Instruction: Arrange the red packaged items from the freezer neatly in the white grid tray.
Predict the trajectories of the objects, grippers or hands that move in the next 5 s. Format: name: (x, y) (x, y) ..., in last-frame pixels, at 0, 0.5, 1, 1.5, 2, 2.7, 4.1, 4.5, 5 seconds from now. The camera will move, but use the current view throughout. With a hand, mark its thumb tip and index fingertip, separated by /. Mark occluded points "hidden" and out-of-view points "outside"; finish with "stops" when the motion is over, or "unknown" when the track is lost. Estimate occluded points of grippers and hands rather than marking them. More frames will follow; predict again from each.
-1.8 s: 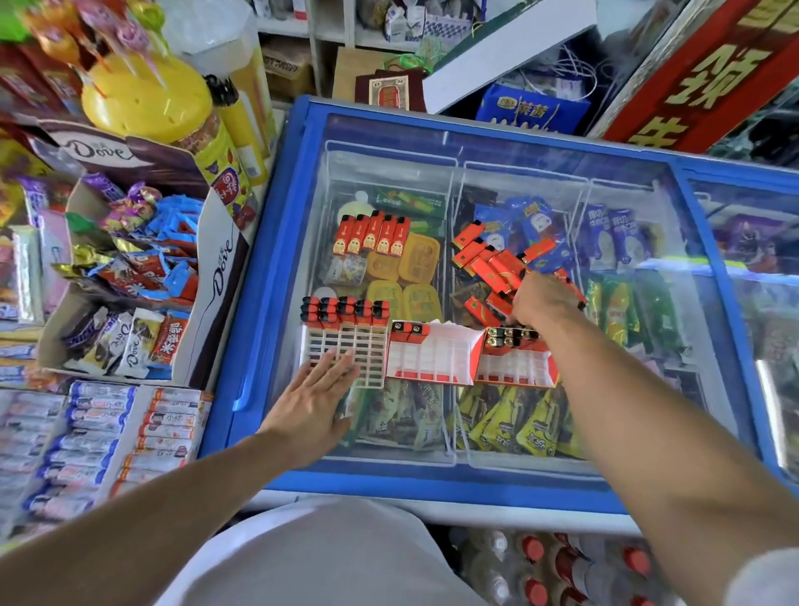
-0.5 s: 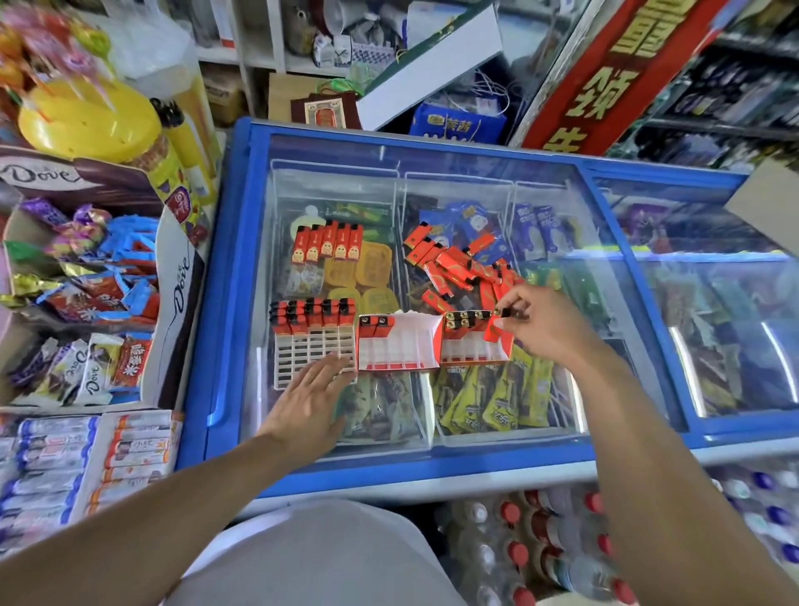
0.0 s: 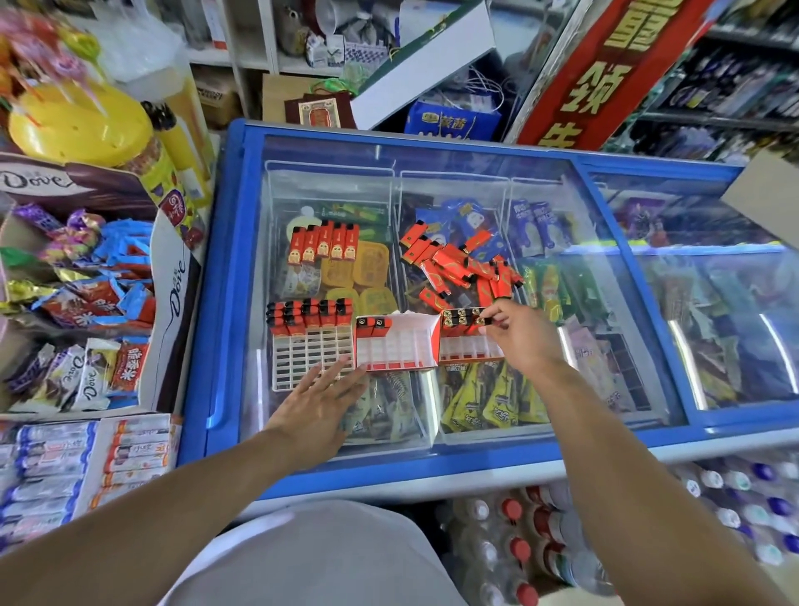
red lighter: hidden hidden hidden (480, 268) (411, 310) (407, 337) (489, 327) (501, 323) (491, 321)
left hand: (349, 422)/(368, 369) (348, 428)/(365, 390) (358, 414)/(374, 382) (333, 401)/(335, 346) (333, 414)/(330, 355) (327, 418)/(332, 357) (370, 416)/(390, 379) (432, 372)/(459, 323) (429, 369)/(456, 315)
right hand: (481, 330)/(481, 318) (478, 329)/(480, 316) (480, 279)/(476, 271) (484, 278)/(477, 257) (394, 321)/(402, 306) (402, 339)/(409, 319) (490, 322)/(503, 317) (509, 319)/(510, 321) (489, 295)/(500, 297)

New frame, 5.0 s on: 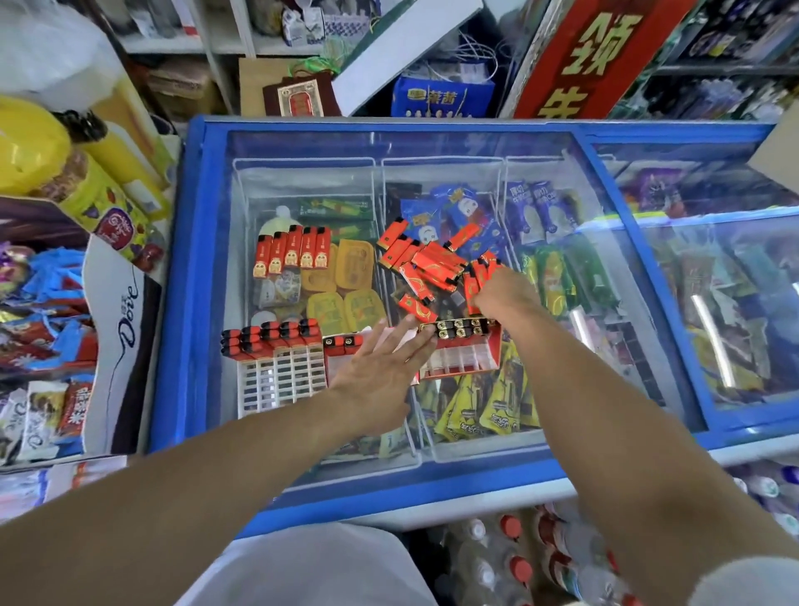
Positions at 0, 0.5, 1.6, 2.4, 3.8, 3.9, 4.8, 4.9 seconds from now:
red lighter: (481, 275) (494, 265) (500, 339) (494, 329) (492, 333) (492, 333) hidden hidden
left hand: (406, 392)/(434, 330) (356, 446)/(382, 395) (343, 445)/(365, 389) (343, 445)/(361, 386) (337, 457)/(359, 408) (335, 460)/(357, 418) (338, 454)/(354, 426) (339, 455)/(354, 426)
right hand: (477, 299)/(489, 300) (483, 278)/(499, 288) (500, 344)/(494, 328) (501, 326)/(494, 325) (432, 360)/(439, 346) (432, 358)/(439, 345) (424, 308)/(435, 310) (418, 320)/(441, 311)

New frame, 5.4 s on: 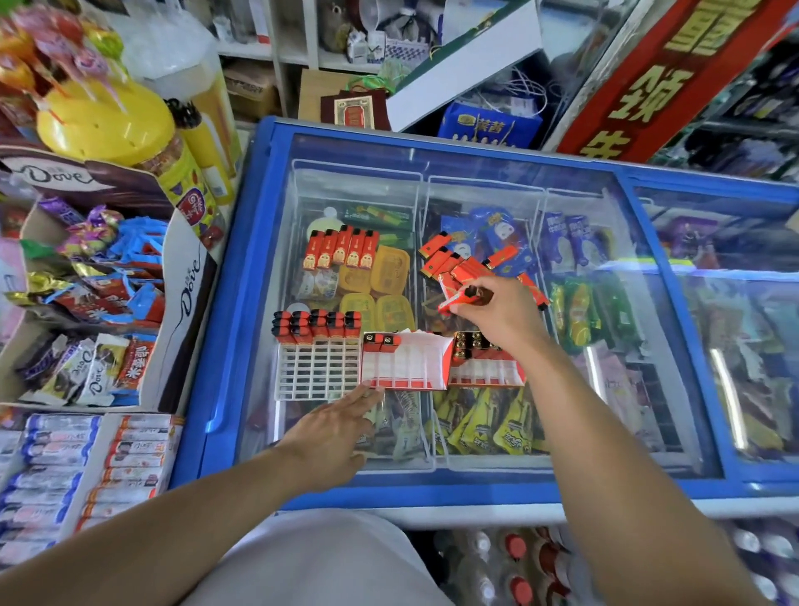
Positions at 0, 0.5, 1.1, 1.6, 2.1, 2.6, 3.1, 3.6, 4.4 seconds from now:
red lighter: (459, 297) (502, 342) (483, 361) (477, 353) hidden hidden hidden hidden hidden
red lighter: hidden hidden hidden hidden hidden (422, 324) (418, 300) (435, 319) (409, 348)
right hand: (453, 307)/(460, 296) (502, 325)/(505, 321) (481, 359)/(488, 348) (494, 340)/(492, 330) (443, 330)/(429, 329) (444, 322)/(422, 331) (419, 308)/(417, 300) (429, 328)/(432, 315) (412, 351)/(413, 337)

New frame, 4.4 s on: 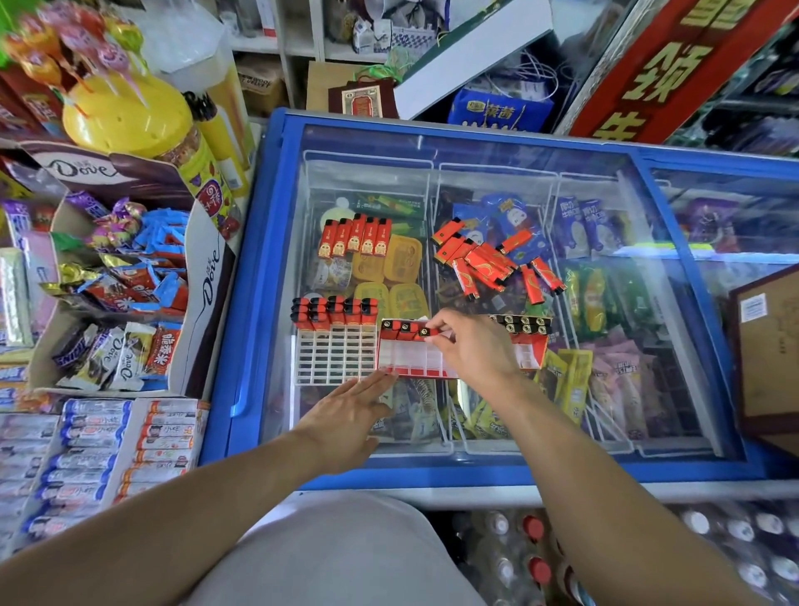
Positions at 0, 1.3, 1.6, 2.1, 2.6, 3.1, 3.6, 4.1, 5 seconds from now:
red lighter: (466, 280) (446, 303) (456, 310) (517, 338) stops
red lighter: (531, 284) (531, 284) (531, 284) (531, 284) (531, 284) (531, 280) (567, 266) (538, 348) (527, 339)
left hand: (382, 434)/(399, 402) (397, 385)/(411, 318) (394, 387)/(411, 320) (395, 384)/(414, 320) (398, 387)/(414, 320) (489, 397)/(506, 329) (469, 381)/(495, 326) (464, 385)/(496, 328) (464, 387)/(495, 329)
right hand: (429, 335)/(429, 321) (451, 309)/(449, 291) (464, 318)/(471, 301) (517, 346)/(519, 332) (513, 338)/(518, 324) (524, 286)/(545, 301) (551, 276)/(564, 273) (527, 355)/(535, 340) (559, 285)/(558, 272)

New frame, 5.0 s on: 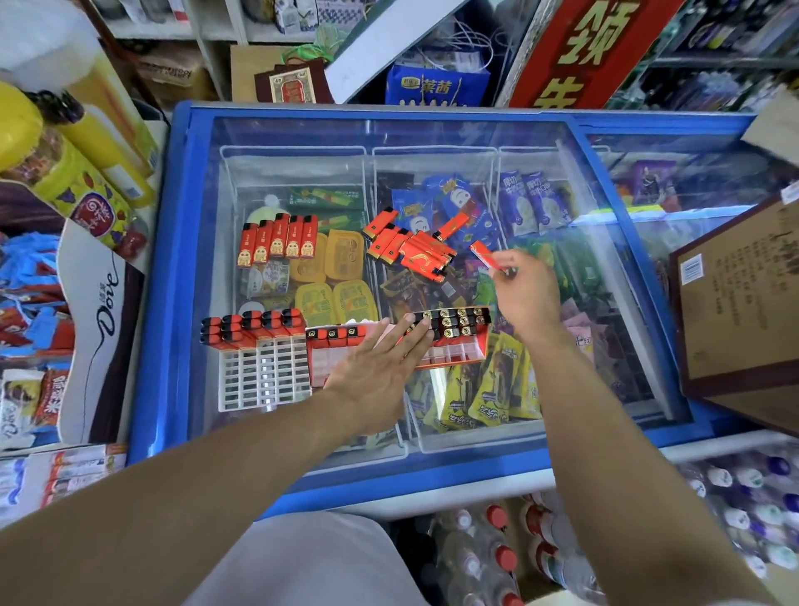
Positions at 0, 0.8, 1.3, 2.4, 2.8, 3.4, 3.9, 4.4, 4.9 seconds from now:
red lighter: (488, 259) (516, 295) (497, 331) hidden hidden hidden hidden hidden hidden
red lighter: hidden hidden hidden (424, 245) (432, 252) (417, 356) (417, 348) stops
left hand: (404, 391)/(429, 326) (405, 391)/(432, 326) (405, 405)/(422, 342) (356, 387)/(368, 331) (369, 395)/(385, 338) (376, 427)/(393, 372) (387, 423)/(405, 359) (392, 418)/(413, 353) (379, 419)/(403, 370)
right hand: (495, 270)/(493, 256) (523, 294)/(526, 287) (485, 338)/(489, 324) (416, 266)/(431, 260) (429, 259)/(432, 247) (412, 362)/(418, 345) (418, 350)/(427, 340) (440, 343)/(435, 342) (422, 259)/(432, 250)

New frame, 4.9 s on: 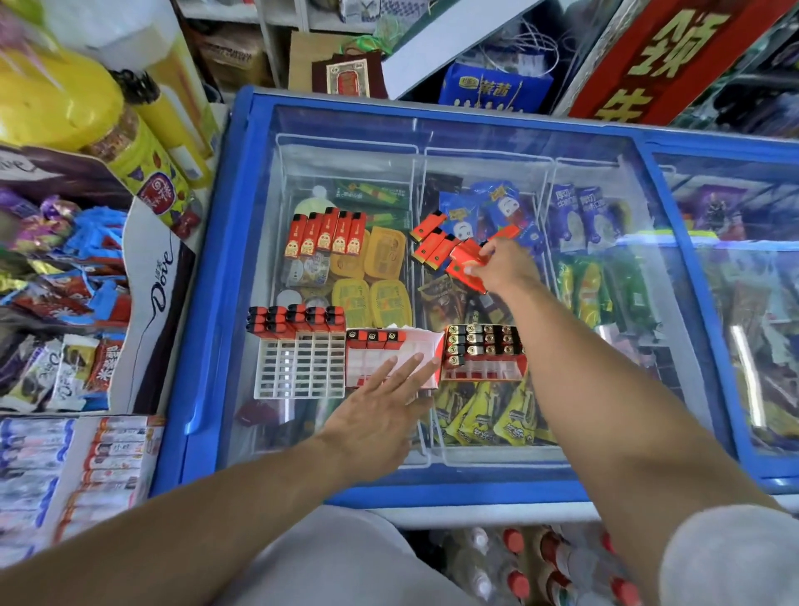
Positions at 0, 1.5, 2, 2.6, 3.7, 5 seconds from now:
red lighter: (472, 260) (474, 364) hidden hidden hidden hidden
red lighter: hidden (443, 256) (439, 246) (440, 252) (411, 339) (409, 336)
left hand: (411, 429)/(440, 382) (431, 432)/(452, 384) (327, 434)/(346, 376) (318, 445)/(298, 364) (311, 460)/(302, 368) (319, 422)/(317, 364)
right hand: (467, 269)/(478, 260) (476, 368)/(483, 357) (422, 257)/(438, 259) (425, 276)/(457, 241) (410, 347)/(416, 334) (414, 323)/(418, 320)

